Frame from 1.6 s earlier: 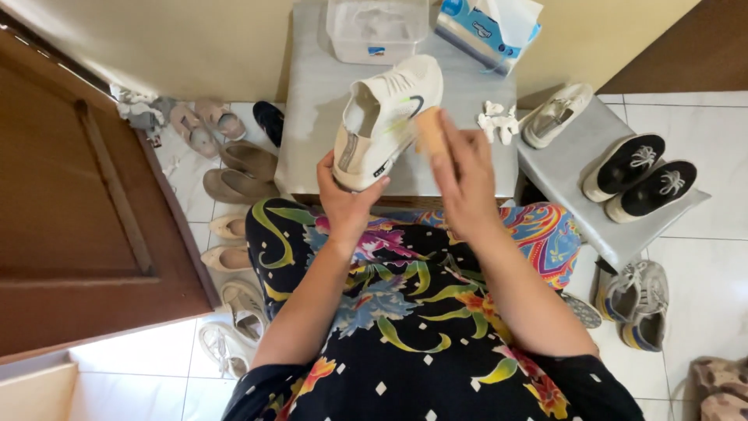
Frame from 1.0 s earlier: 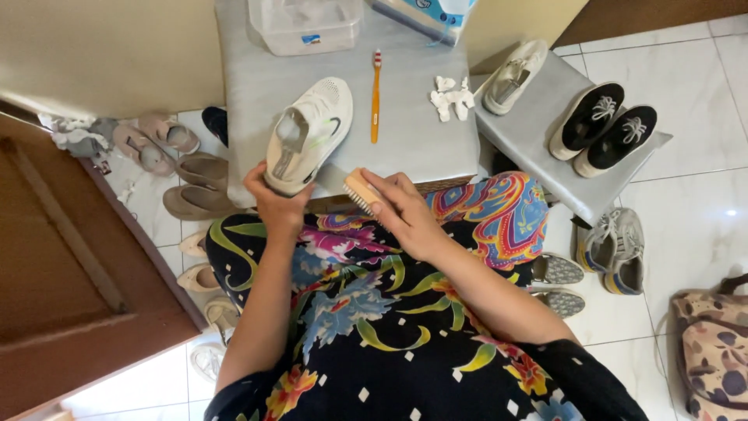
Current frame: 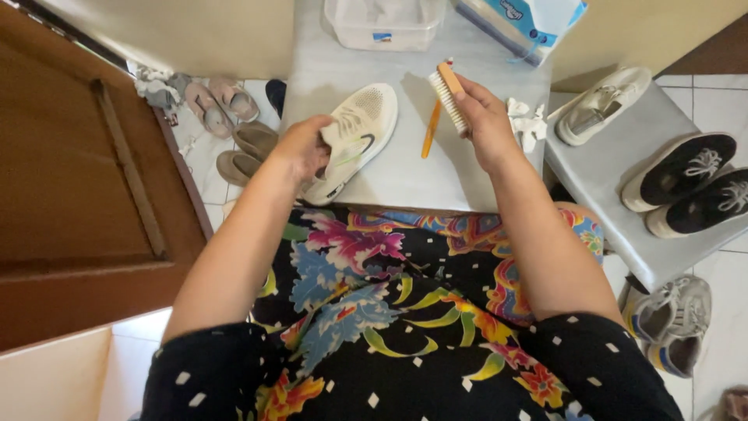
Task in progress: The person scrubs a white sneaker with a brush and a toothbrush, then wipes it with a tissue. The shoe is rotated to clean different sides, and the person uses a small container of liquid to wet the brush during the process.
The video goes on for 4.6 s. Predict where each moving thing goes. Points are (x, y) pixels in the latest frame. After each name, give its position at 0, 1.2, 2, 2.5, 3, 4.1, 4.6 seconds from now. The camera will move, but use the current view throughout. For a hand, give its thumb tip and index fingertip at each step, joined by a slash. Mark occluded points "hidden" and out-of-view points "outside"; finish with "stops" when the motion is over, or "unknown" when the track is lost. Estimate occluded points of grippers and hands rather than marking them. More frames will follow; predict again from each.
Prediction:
white knit sneaker: (354, 138) (369, 150) (364, 150) (371, 146) (356, 164) (386, 151) (385, 146)
wooden scrub brush: (450, 97) (419, 107) (422, 99) (459, 88) (459, 94) (460, 96) (436, 121)
left hand: (335, 123)/(341, 130) (371, 157)/(369, 161) (384, 189)/(370, 197) (389, 193)/(371, 197) (312, 173)/(320, 172) (312, 162)/(359, 152) (333, 158)/(384, 149)
right hand: (457, 96)/(449, 80) (424, 127)/(425, 92) (424, 119)/(429, 92) (460, 113)/(466, 81) (463, 112)/(474, 80) (465, 116)/(478, 86) (444, 148)/(441, 102)

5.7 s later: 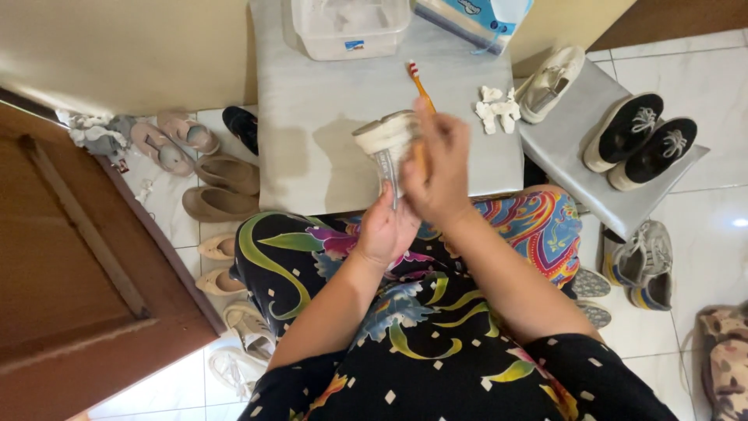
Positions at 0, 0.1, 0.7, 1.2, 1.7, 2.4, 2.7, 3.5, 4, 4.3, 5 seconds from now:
white knit sneaker: (388, 146) (397, 151) (385, 151) (380, 141) (377, 144) (361, 137) (370, 143) (379, 160) (383, 158) stops
wooden scrub brush: (418, 154) (446, 128) (437, 131) (433, 120) (424, 126) (374, 151) (430, 109) (481, 164) (454, 152) (387, 169) (379, 185)
left hand: (385, 175)/(420, 152) (386, 176)/(417, 153) (379, 175)/(409, 150) (374, 170)/(396, 156) (370, 171)/(392, 153) (370, 169)/(391, 140) (339, 167)/(361, 139) (377, 175)/(377, 173) (390, 176)/(386, 168) (406, 182)/(401, 181) (407, 183)/(398, 183)
right hand: (407, 165)/(418, 107) (433, 133)/(448, 87) (425, 130)/(438, 83) (417, 123)/(426, 76) (419, 124)/(431, 81) (373, 147)/(373, 99) (439, 93)/(445, 65) (527, 124)/(472, 122) (460, 143)/(460, 126) (398, 188)/(398, 147) (392, 194)/(384, 159)

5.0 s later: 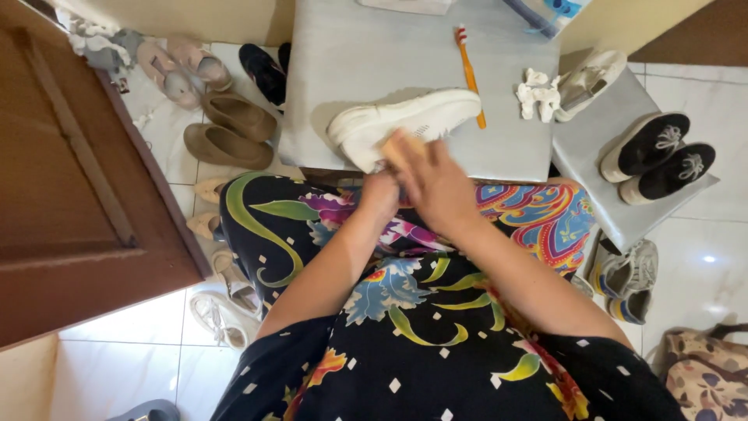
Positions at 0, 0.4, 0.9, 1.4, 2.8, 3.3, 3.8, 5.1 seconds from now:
white knit sneaker: (397, 122) (400, 121) (395, 127) (401, 127) (375, 118) (388, 123) (382, 115) (366, 114)
wooden scrub brush: (401, 150) (400, 154) (427, 125) (390, 169) (474, 110) stops
left hand: (419, 158)/(409, 156) (415, 163)/(409, 158) (410, 163)/(402, 159) (407, 160)/(396, 158) (306, 128)/(310, 110) (366, 114)/(350, 113) (360, 113)/(340, 98) (343, 133)/(333, 102)
right hand: (406, 164)/(405, 126) (406, 166)/(403, 129) (423, 151)/(426, 113) (397, 175)/(400, 160) unknown

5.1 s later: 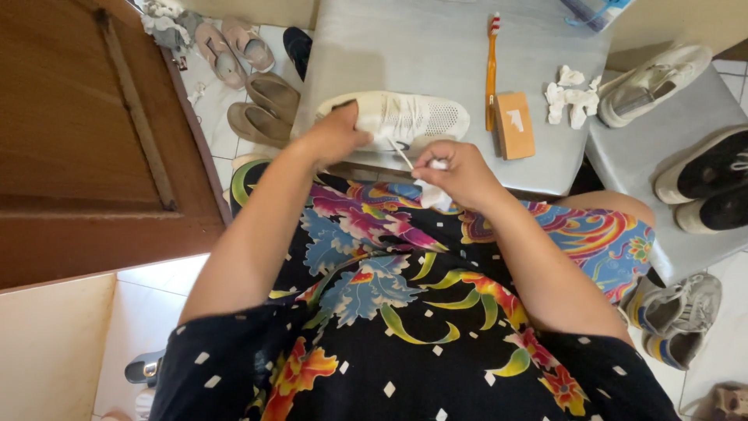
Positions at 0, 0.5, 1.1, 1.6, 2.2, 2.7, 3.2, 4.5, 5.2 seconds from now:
white knit sneaker: (397, 122) (383, 117) (380, 120) (373, 120) (397, 144) (407, 144) (418, 155) (434, 199) (431, 175)
white tissue: (434, 187) (418, 163) (384, 151) (358, 145) (378, 133) (461, 98) (495, 111) stops
left hand: (372, 138)/(368, 105) (378, 136)/(371, 136) (386, 149)/(378, 148) (384, 152)/(377, 156) (379, 130)/(382, 120) (355, 129)/(362, 132) (402, 135)/(423, 139) (428, 165)/(424, 170) (428, 171)/(428, 169)
right hand: (413, 178)/(415, 169) (417, 140)/(426, 139) (386, 138)/(386, 133) (387, 131)/(386, 132) (389, 117)/(385, 113) (465, 96)/(481, 47) (390, 177)/(427, 149) (451, 196)/(444, 179) (449, 181)/(450, 185)

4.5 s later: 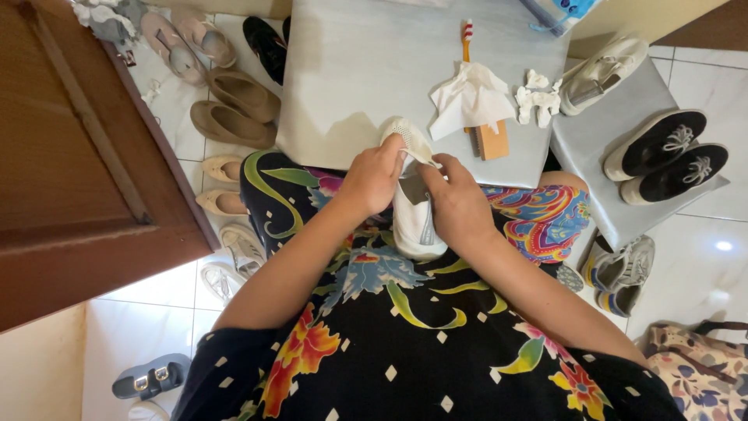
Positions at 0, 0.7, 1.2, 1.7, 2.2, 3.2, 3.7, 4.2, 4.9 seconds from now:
white knit sneaker: (413, 189) (407, 164) (402, 147) (402, 143) (398, 134) (391, 132) (382, 128) (381, 136) (382, 136)
white tissue: (471, 99) (471, 99) (471, 99) (471, 99) (464, 94) (384, 166) (390, 161) (428, 124) (388, 156)
left hand: (404, 154)/(400, 159) (404, 159)/(403, 157) (401, 180)/(386, 153) (375, 168)/(379, 152) (389, 197)/(405, 189) (362, 109)/(392, 114) (346, 120)/(374, 112) (323, 118)/(382, 113) (318, 120)/(379, 117)
right hand: (430, 184)/(421, 167) (424, 167)/(425, 172) (411, 182)/(432, 151) (433, 178)/(430, 159) (466, 135)/(471, 103) (385, 183)/(381, 178) (371, 208)/(377, 172) (408, 151)/(405, 132) (381, 178)/(379, 176)

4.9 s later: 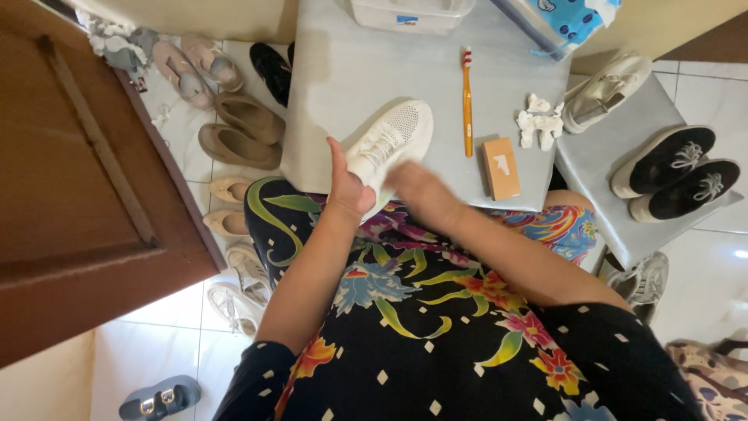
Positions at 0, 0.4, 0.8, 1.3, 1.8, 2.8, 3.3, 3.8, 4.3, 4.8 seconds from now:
white knit sneaker: (388, 150) (389, 148) (378, 157) (383, 157) (369, 170) (377, 154) (379, 147) (384, 156) (386, 161) (391, 158)
white tissue: (394, 170) (389, 172) (404, 103) (413, 94) (428, 70) (387, 189) (386, 187) (423, 151) (432, 126) (389, 180)
left hand: (325, 135)/(385, 131) (326, 135)/(389, 130) (331, 133)/(388, 130) (336, 136)/(391, 137) (405, 187)/(404, 167) (414, 192)/(409, 173) (414, 186)/(409, 168) (410, 200)/(404, 180) (406, 202)/(398, 185) (409, 202)/(400, 186)
right hand: (387, 191)/(385, 188) (386, 191)/(384, 188) (393, 136)/(388, 130) (406, 114)/(406, 112) (440, 85)/(435, 83) (407, 177)/(393, 183) (393, 205)/(385, 198) (434, 158)/(420, 165) (435, 138)/(433, 132) (409, 202)/(402, 193)

